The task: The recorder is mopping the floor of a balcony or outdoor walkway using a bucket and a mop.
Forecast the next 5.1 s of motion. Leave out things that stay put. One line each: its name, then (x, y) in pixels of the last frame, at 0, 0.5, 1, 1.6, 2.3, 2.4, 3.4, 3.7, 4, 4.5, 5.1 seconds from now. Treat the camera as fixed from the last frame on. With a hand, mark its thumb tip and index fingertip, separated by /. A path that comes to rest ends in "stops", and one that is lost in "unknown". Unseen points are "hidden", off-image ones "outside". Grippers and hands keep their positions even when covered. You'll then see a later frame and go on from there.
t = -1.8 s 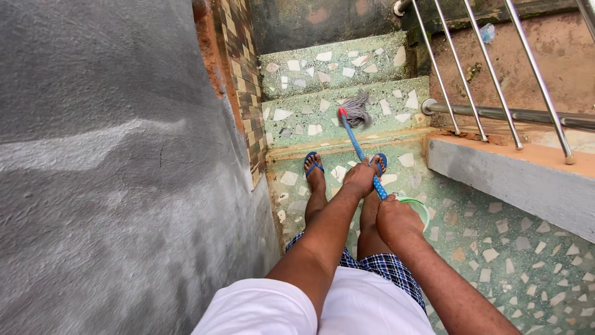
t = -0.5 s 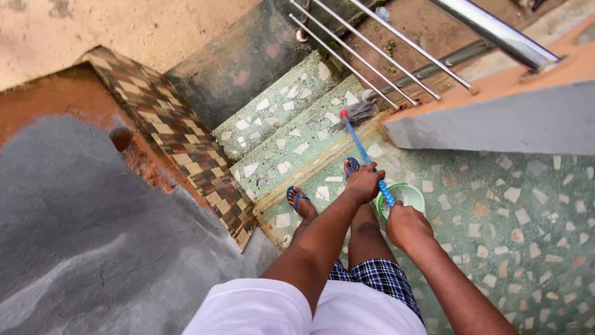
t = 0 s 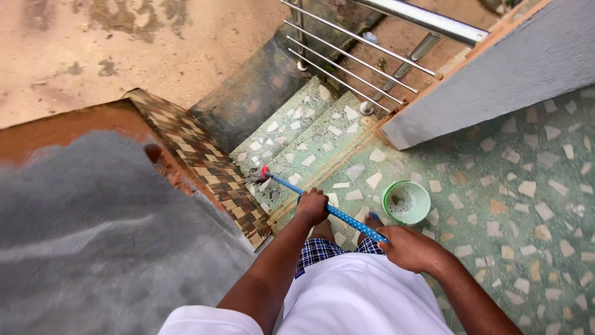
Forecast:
string mop with blue dotted handle: (307, 196) (370, 268) (495, 328) outside outside outside outside (585, 303) (580, 299) (533, 237) (505, 199)
left hand: (327, 210)/(324, 207) (371, 236)/(364, 247) (449, 271)/(442, 275) outside outside/(594, 300) (584, 298)/(572, 294) (508, 302)/(487, 290) (482, 283)/(465, 273) (475, 271)/(459, 261) (467, 264)/(453, 258) (477, 219)/(460, 211)
right hand: (379, 245)/(377, 238) (508, 324)/(479, 289) outside outside outside outside outside outside outside (548, 231)/(547, 224) (509, 201)/(502, 197)

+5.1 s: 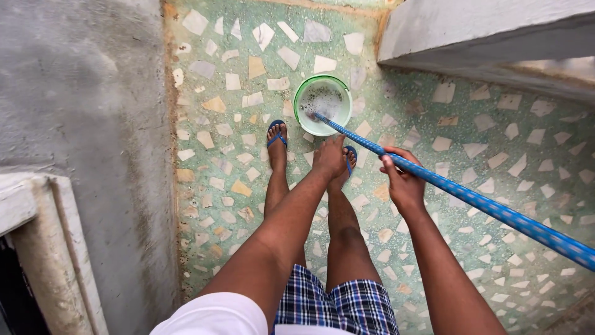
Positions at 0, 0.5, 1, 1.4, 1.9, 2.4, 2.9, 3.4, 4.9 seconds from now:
string mop with blue dotted handle: (383, 153) (384, 151) (371, 139) (370, 135) (366, 130) (372, 146) (375, 150) (378, 147) (378, 159)
left hand: (344, 158)/(341, 139) (366, 146)/(370, 140) (326, 132)/(330, 120) (328, 132)/(333, 113) (345, 125)/(350, 113) (318, 102)/(320, 112) (326, 108)/(324, 112) (325, 105)/(325, 108) (316, 103)/(316, 102)
right hand: (384, 157)/(384, 150) (395, 148)/(397, 142) (379, 131)/(372, 129) (387, 129)/(372, 132) (390, 124)/(370, 124) (420, 143)/(393, 150) (416, 142)/(388, 142) (406, 135)/(385, 135) (406, 145)/(391, 157)

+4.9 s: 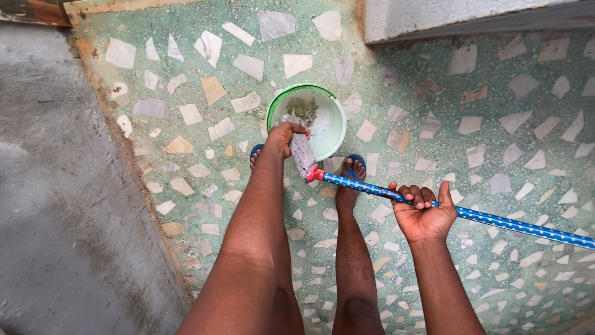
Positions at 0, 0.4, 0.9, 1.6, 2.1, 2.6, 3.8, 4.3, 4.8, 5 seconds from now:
string mop with blue dotted handle: (409, 199) (410, 198) (411, 203) (410, 206) (409, 209) (398, 219) outside outside outside outside
light green plastic bucket: (306, 122) (306, 122) (306, 122) (306, 122) (306, 122) (306, 122) (325, 202) (365, 262) (369, 284) (361, 294)
left hand: (304, 128)/(304, 126) (308, 125)/(297, 135) (309, 133)/(298, 134) (303, 125)/(295, 131) (297, 119)/(290, 118) (283, 122)/(278, 93) (339, 217)/(330, 212) (368, 274)/(366, 269) (369, 294)/(368, 289) (372, 291)/(377, 284)
right hand: (449, 180)/(433, 206) (457, 176)/(438, 204) (454, 182)/(438, 209) (455, 186)/(436, 214) (459, 193)/(438, 218) (453, 212)/(427, 232) outside outside outside outside

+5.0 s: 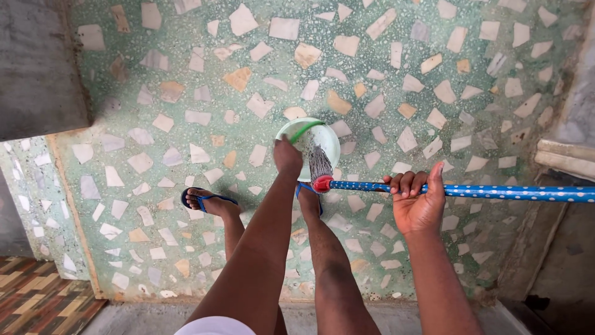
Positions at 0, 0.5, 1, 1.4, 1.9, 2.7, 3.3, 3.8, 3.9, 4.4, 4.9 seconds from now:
string mop with blue dotted handle: (414, 189) (402, 220) outside outside outside outside outside outside outside outside outside
left hand: (295, 151)/(291, 142) (292, 203)/(287, 202) outside outside outside outside outside outside outside outside outside
right hand: (446, 164)/(420, 193) (421, 199)/(377, 211) outside unknown

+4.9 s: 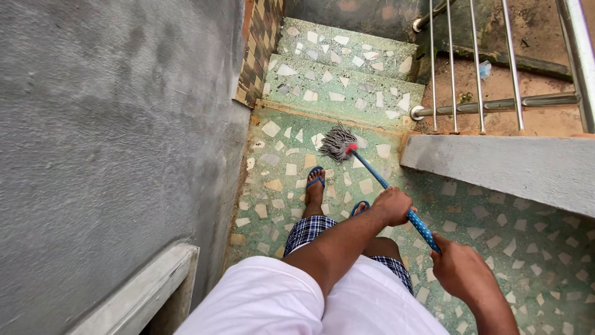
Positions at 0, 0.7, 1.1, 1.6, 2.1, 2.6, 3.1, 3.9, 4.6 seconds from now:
string mop with blue dotted handle: (385, 184) (394, 186) (427, 207) (396, 195) (472, 228) (474, 222) (417, 223) (411, 238) (284, 222)
left hand: (414, 213)/(402, 211) (417, 201)/(410, 196) (438, 230)/(435, 227) (404, 199)/(392, 193) (468, 255)/(469, 248) (460, 242)/(461, 229) (418, 241)/(414, 235) (422, 264)/(422, 256) (308, 231)/(307, 229)
right hand: (435, 253)/(434, 235) (469, 253)/(461, 234) (492, 284)/(487, 269) (462, 249)/(458, 242) (523, 319)/(518, 304) (525, 319)/(529, 295) (476, 307)/(468, 291) (462, 323)/(466, 330) (336, 282)/(333, 269)

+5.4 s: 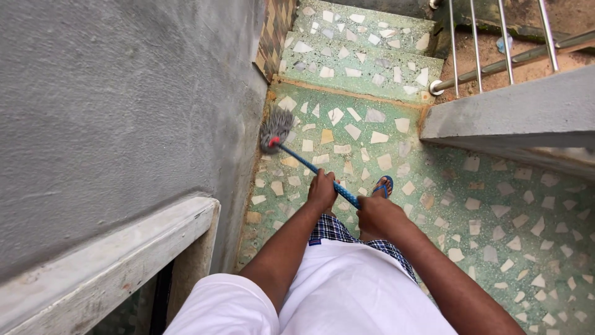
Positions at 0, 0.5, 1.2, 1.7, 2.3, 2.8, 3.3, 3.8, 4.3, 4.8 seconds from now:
string mop with blue dotted handle: (312, 167) (381, 174) (344, 165) (434, 197) (409, 205) (510, 253) (386, 211) (492, 250) (382, 211) (416, 221)
left hand: (338, 182)/(333, 180) (403, 196)/(397, 191) (365, 185)/(358, 179) (436, 223)/(437, 217) (408, 220)/(407, 210) (503, 275)/(502, 266) (385, 225)/(381, 217) (485, 273)/(484, 264) (385, 230)/(382, 223) (420, 243)/(415, 235)
right hand: (360, 214)/(360, 207) (420, 232)/(426, 234) (398, 230)/(392, 204) (470, 279)/(473, 256) (479, 262)/(471, 250) outside/(566, 326) (437, 258)/(432, 257) outside/(543, 327) (439, 276)/(427, 259) (481, 295)/(476, 282)

